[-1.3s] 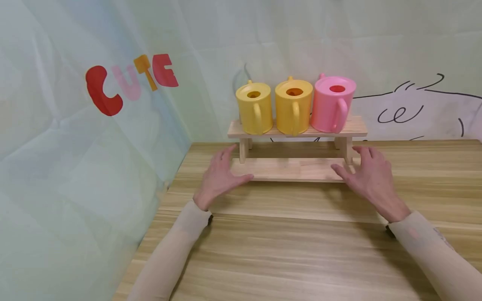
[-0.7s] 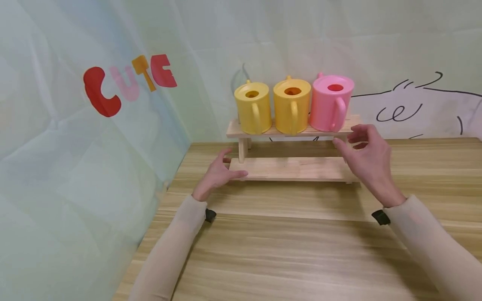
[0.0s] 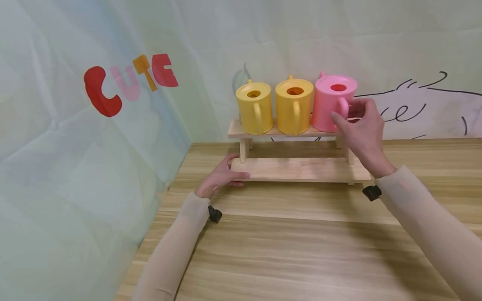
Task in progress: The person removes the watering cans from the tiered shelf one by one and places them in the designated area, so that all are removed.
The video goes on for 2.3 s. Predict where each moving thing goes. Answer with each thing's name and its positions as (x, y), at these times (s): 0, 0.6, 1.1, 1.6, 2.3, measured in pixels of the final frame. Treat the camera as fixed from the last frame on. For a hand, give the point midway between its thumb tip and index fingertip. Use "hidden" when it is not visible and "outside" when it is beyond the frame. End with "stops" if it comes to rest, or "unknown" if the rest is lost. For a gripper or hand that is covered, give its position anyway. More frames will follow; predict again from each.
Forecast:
pink watering can: (333, 104) (333, 103) (333, 103) (334, 103) (350, 103)
right hand: (330, 107) (325, 106) (319, 107) (329, 112) (348, 115)

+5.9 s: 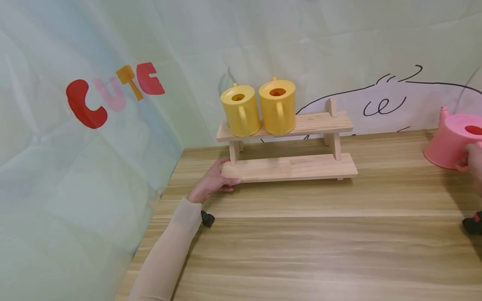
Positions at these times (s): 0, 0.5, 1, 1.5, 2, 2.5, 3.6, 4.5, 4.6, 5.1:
golden yellow watering can: (278, 107) (278, 107) (278, 107) (278, 107) (278, 107) (278, 107) (278, 106) (279, 107) (280, 106) (292, 106)
right hand: (455, 141) (474, 134) (448, 121) (368, 113) (298, 117) (268, 117) (260, 119) (272, 118) (275, 117) (291, 121)

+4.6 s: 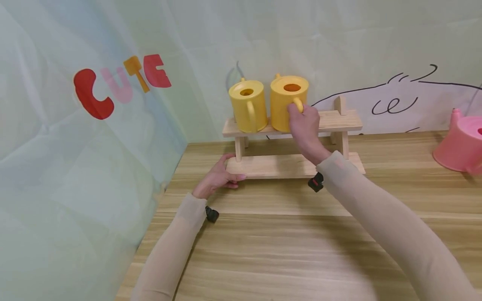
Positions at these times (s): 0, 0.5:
golden yellow watering can: (288, 103) (301, 104)
right hand: (284, 114) (301, 118)

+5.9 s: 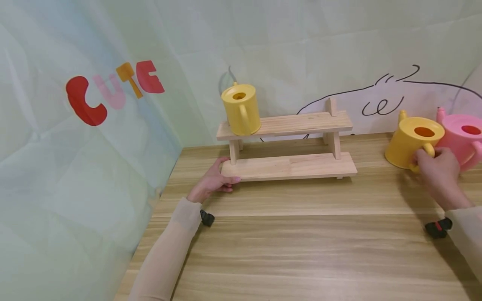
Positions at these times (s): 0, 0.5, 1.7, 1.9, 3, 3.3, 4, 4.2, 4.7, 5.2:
light yellow watering can: (241, 110) (241, 110) (241, 110) (241, 110) (241, 110) (241, 107) (241, 108) (242, 109) (244, 110) (258, 107)
right hand: (409, 157) (420, 139) (300, 122) (274, 124) (232, 122) (231, 121) (225, 118) (230, 119) (237, 120) (252, 119)

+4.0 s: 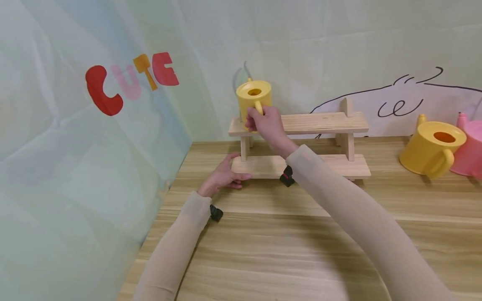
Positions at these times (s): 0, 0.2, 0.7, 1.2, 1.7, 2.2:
light yellow watering can: (255, 105) (255, 106) (257, 106) (272, 105) (306, 105) (349, 112)
right hand: (239, 114) (243, 115) (251, 116) (267, 116) (301, 122) (343, 129)

